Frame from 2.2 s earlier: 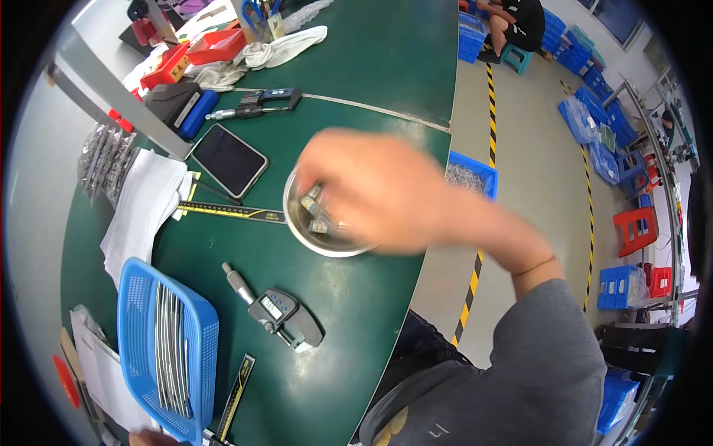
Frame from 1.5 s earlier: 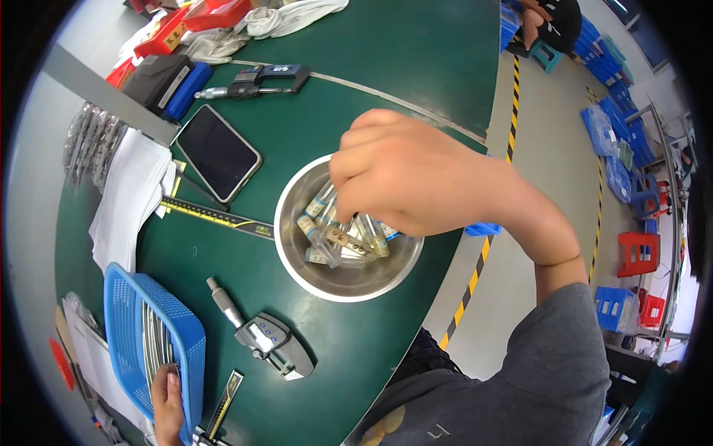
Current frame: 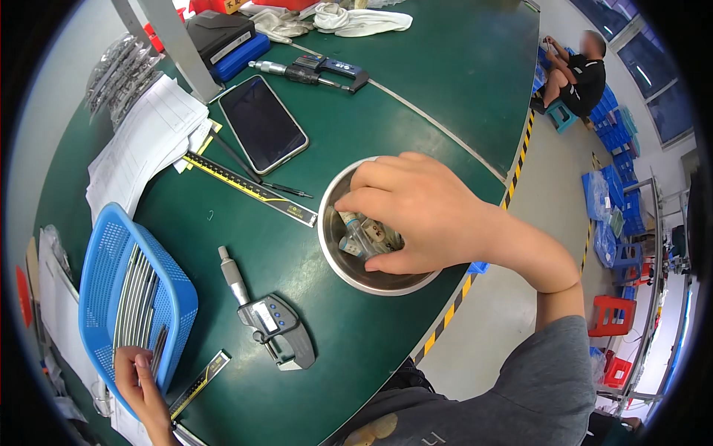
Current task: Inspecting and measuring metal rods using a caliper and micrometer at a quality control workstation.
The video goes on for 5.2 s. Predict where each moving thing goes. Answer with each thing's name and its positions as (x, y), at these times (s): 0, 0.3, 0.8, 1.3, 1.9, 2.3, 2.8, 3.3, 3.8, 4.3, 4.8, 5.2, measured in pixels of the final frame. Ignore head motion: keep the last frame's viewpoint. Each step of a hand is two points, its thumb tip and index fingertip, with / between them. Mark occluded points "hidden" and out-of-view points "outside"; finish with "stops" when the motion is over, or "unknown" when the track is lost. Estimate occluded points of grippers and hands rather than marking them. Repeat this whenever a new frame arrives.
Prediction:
clear capped vial: (356, 232) (363, 230) (417, 153) (386, 228) (400, 215) (411, 205) (425, 192) (427, 193) (429, 195) (438, 174) (426, 211) (416, 205)
clear vial with blue label: hidden hidden (368, 251) (358, 250) (382, 241) (416, 207) (389, 234) (368, 255) stops
clear vial with blue label: hidden hidden (364, 192) (364, 192) (364, 192) (364, 192) (364, 192) (366, 196) (385, 206) (387, 169) (353, 223) (353, 223)
right hand: (379, 255)/(349, 207) (378, 237)/(362, 195) (421, 186)/(405, 139) (375, 244)/(357, 227) (387, 210)/(367, 210) (402, 172)/(364, 198) (391, 213)/(381, 198) (394, 190)/(389, 182) (405, 212)/(391, 213) (408, 188)/(404, 182) (419, 223)/(404, 201) (396, 230)/(402, 199)

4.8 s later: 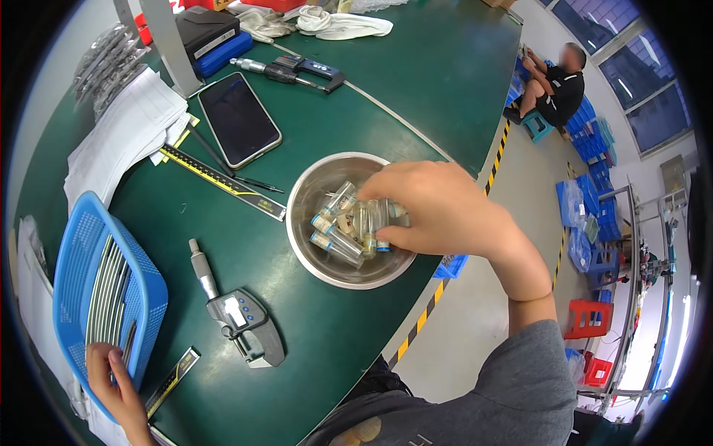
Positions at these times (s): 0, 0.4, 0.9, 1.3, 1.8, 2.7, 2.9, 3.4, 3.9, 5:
clear capped vial: (397, 209) (387, 203) (385, 209) (374, 203) (390, 202) hidden hidden hidden hidden (405, 217)
yellowish clear vial: (369, 231) (369, 231) (354, 213) (354, 210) hidden hidden hidden hidden hidden hidden
clear vial with blue label: (382, 226) (382, 226) (382, 226) (382, 226) (382, 226) (360, 232) (371, 231) (369, 250) (220, 346) (288, 403)
right hand: (389, 221)/(375, 198) (366, 227)/(373, 197) (372, 217)/(389, 212) (376, 202)/(366, 188) (401, 206)/(376, 192) (392, 230)/(387, 216) (395, 223)/(394, 212) (355, 260)/(357, 238) (370, 203)/(367, 193) (416, 219)/(392, 216)

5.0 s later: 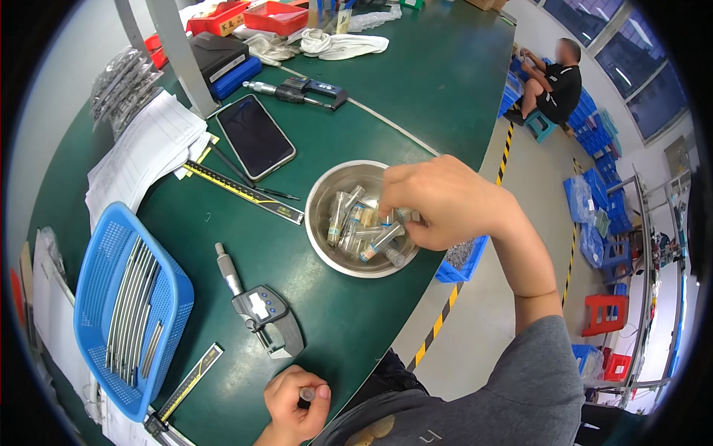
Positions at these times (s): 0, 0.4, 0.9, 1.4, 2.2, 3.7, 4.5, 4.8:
clear capped vial: (408, 215) (409, 212) (411, 208) (311, 295) (267, 268) stops
clear vial with blue label: (306, 396) (307, 393) (307, 390) (238, 374) hidden (219, 411) (222, 413) (233, 411)
clear vial with blue label: (351, 201) (353, 207) (371, 205) (257, 368) hidden hidden hidden hidden
thin steel gauge pin: hidden hidden hidden hidden hidden (209, 399) (216, 397) (227, 404)
right hand: (419, 218)/(398, 216) (382, 202)/(367, 191) (406, 206)/(386, 199) (303, 322)/(282, 290) (231, 420)/(248, 408) (216, 384)/(231, 383) (213, 366)/(213, 383) (215, 397)/(219, 393)

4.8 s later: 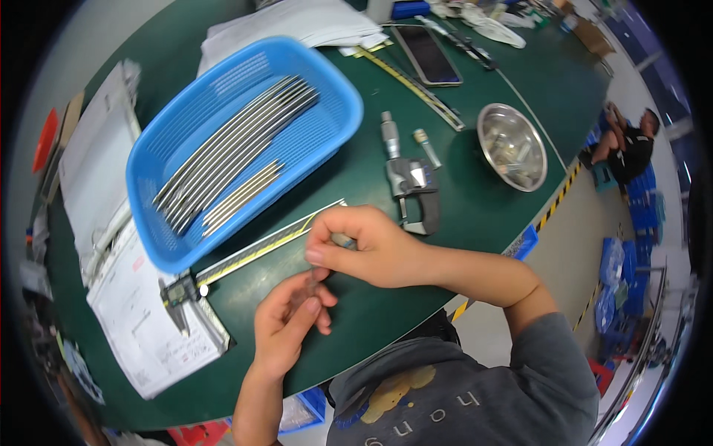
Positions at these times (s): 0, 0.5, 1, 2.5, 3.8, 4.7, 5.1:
thin steel gauge pin: (313, 277) (324, 264) (317, 270) (299, 269) hidden (306, 252) (315, 268)
left hand: (315, 302)/(319, 270) (303, 296)/(311, 284) (297, 305)/(312, 289) (283, 289)/(294, 273) (299, 289)/(308, 282) (313, 275)/(311, 265) (315, 289)/(315, 285)
right hand: (314, 259)/(315, 258) (322, 228)/(313, 239) (316, 235)/(310, 239) (415, 136)/(413, 108) (487, 145)/(488, 138) (308, 250)/(304, 244) (325, 255)/(323, 249)

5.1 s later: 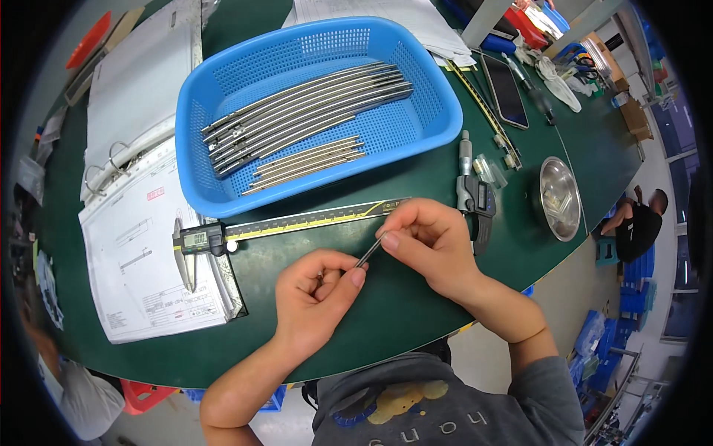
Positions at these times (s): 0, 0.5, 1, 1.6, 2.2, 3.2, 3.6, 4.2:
thin steel gauge pin: (368, 253) (357, 258) (357, 257) (364, 257) (363, 256) (339, 247) (340, 247) (371, 265)
thin steel gauge pin: hidden hidden hidden hidden hidden (368, 239) (368, 241) (353, 254)
left hand: (360, 274)/(359, 270) (342, 269)/(340, 255) (340, 268)/(340, 255) (338, 267)/(341, 262) (337, 263)/(342, 267) (336, 258)/(353, 235) (338, 260)/(357, 230) (348, 276)/(370, 243)
right hand: (385, 242)/(384, 236) (386, 256)/(389, 247) (385, 256)/(388, 247) (387, 251)/(394, 251) (386, 250)/(393, 252) (397, 230)/(401, 232) (397, 232)/(398, 234) (388, 244)/(386, 235)

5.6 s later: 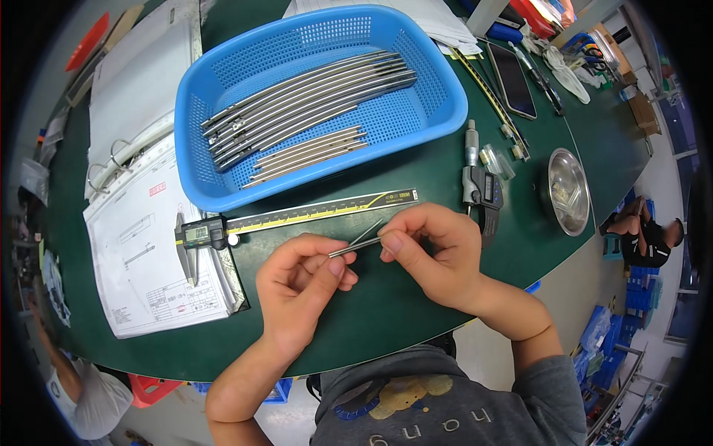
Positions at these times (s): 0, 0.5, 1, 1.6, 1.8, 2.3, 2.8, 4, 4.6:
thin steel gauge pin: (365, 233) (363, 237) (360, 240) (338, 244) (322, 237) (405, 267) (417, 224) (427, 236) (407, 213)
thin steel gauge pin: (354, 248) (356, 258) (352, 260) (344, 262) (369, 252) (405, 274) hidden hidden hidden
bunch of short steel rods: (309, 155) (309, 155) (309, 155) (309, 155) (309, 155) (309, 155) (309, 155) (319, 191) (313, 164)
left hand: (338, 264)/(337, 246) (340, 271)/(340, 254) (335, 272)/(336, 257) (310, 264)/(307, 255) (292, 258)/(290, 250) (374, 278)/(377, 264) (268, 147)/(275, 137) (315, 217)/(300, 187) (314, 199)/(294, 178)
right hand: (389, 239)/(387, 235) (387, 251)/(390, 240) (385, 253)/(387, 245) (369, 267)/(381, 259) (407, 256)/(417, 253) (494, 260)/(503, 213) (432, 226)/(432, 215) (445, 232)/(442, 215) (432, 221)/(435, 208)

